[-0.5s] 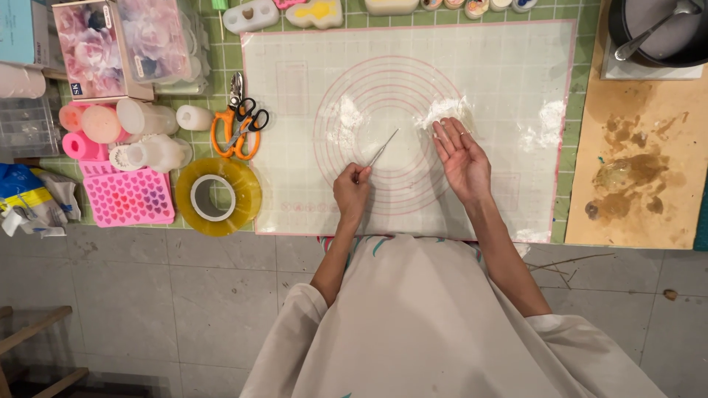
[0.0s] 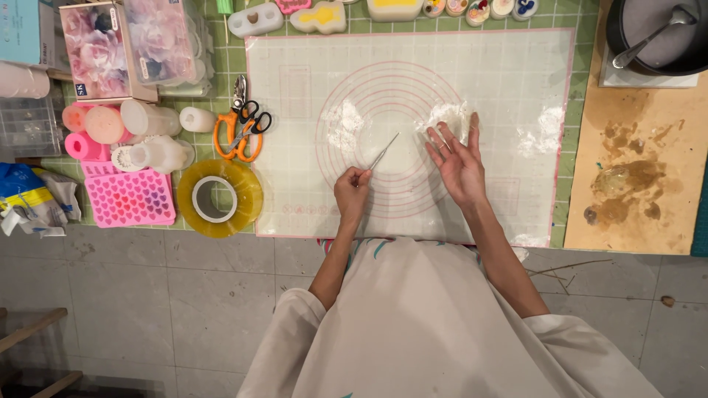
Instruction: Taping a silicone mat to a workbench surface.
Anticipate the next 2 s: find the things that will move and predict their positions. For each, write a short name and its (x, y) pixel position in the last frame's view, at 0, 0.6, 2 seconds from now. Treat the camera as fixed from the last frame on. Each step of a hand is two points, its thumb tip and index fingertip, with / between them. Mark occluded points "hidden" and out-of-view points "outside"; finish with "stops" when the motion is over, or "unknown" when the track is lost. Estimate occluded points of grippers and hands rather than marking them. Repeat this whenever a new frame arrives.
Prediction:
thin metal tweezers: (383, 153) (363, 149) (348, 147)
piece of clear tape: (445, 124) (403, 131) (395, 122)
left hand: (367, 170)/(366, 177) (352, 169)/(353, 179) (339, 167)/(342, 176)
right hand: (458, 140)/(471, 113) (404, 152)/(425, 109) (406, 150)/(414, 94)

